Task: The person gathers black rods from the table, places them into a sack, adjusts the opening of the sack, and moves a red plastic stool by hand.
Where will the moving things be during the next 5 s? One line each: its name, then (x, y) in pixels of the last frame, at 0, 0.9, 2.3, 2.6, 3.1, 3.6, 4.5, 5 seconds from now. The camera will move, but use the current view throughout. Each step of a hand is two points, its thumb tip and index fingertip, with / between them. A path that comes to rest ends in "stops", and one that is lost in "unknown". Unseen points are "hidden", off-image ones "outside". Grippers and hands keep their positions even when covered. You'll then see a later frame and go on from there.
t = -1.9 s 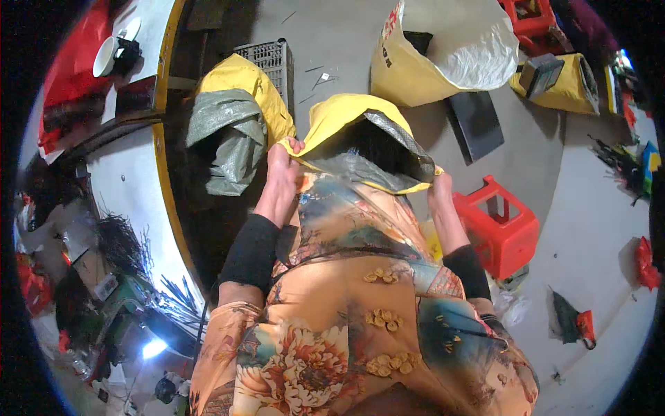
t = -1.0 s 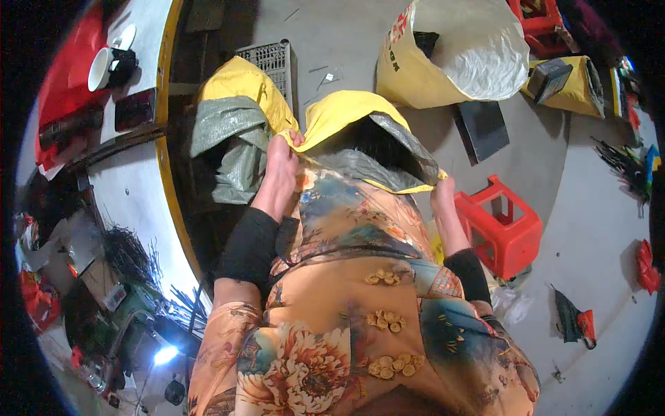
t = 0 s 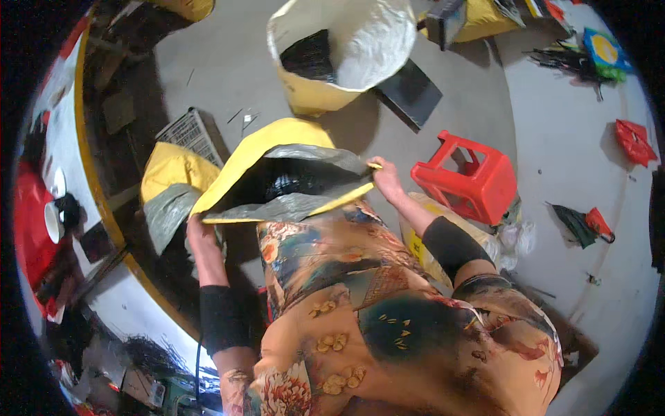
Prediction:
yellow woven sack with grey lining: (283, 170) (290, 173) (259, 175) (275, 174) (277, 171) (300, 163) stops
left hand: (198, 209)/(200, 201) (187, 200)/(188, 188) (188, 218)/(189, 219) (183, 214)/(186, 211) (178, 239)/(178, 232) (313, 215)/(309, 216) (283, 206)/(281, 201) (323, 208)/(320, 202)
right hand: (376, 169)/(368, 166) (376, 183)/(368, 163) (347, 142)/(340, 139) (377, 169)/(378, 158) (402, 193)/(401, 191) (435, 233)/(436, 235) (424, 233)/(421, 236) (473, 208)/(476, 206)

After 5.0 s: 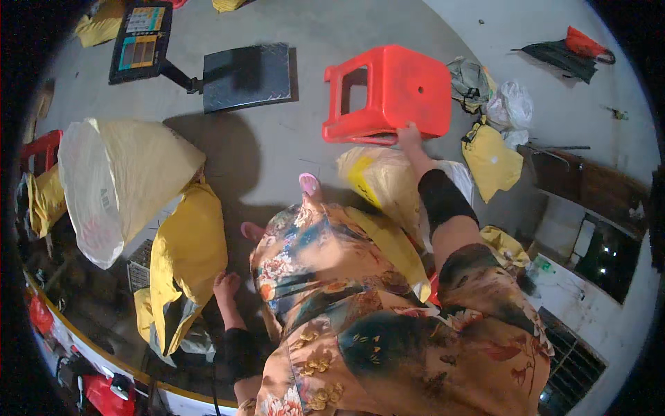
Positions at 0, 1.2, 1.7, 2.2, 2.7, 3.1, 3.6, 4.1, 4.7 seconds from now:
red plastic stool: (389, 95) (377, 98) (361, 104) (356, 109) (353, 107) (313, 136) (271, 156) (266, 173) (259, 185)
left hand: (228, 276)/(225, 271) (254, 276)/(254, 272) (258, 281)/(257, 275) (250, 289)/(249, 284) (250, 299)/(249, 294) (251, 302)/(250, 298) (281, 316)/(281, 314) (289, 312)/(288, 309) (314, 307)/(312, 303)
right hand: (398, 129)/(403, 123) (402, 91)/(414, 82) (385, 91)/(393, 84) (382, 97)/(389, 98) (378, 97)/(388, 91) (353, 113)/(361, 101) (294, 133)/(301, 122) (275, 157)/(283, 144) (260, 172)/(265, 158)

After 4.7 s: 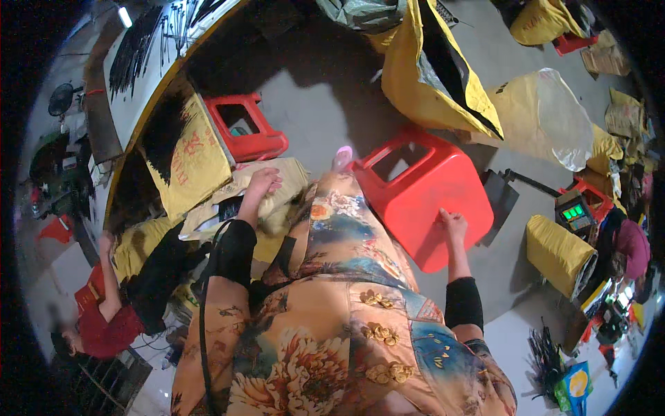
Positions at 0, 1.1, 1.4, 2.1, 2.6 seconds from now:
red plastic stool: (424, 196) (373, 152) (359, 135) (327, 106) (328, 87)
left hand: (274, 173)/(278, 171) (273, 188)/(277, 187) (274, 191)/(277, 189) (272, 199)/(274, 194) (279, 210)/(280, 205)
right hand: (443, 211)/(449, 221) (398, 157)/(406, 161) (375, 135)/(383, 139) (342, 90)/(346, 93) (326, 75)/(327, 79)

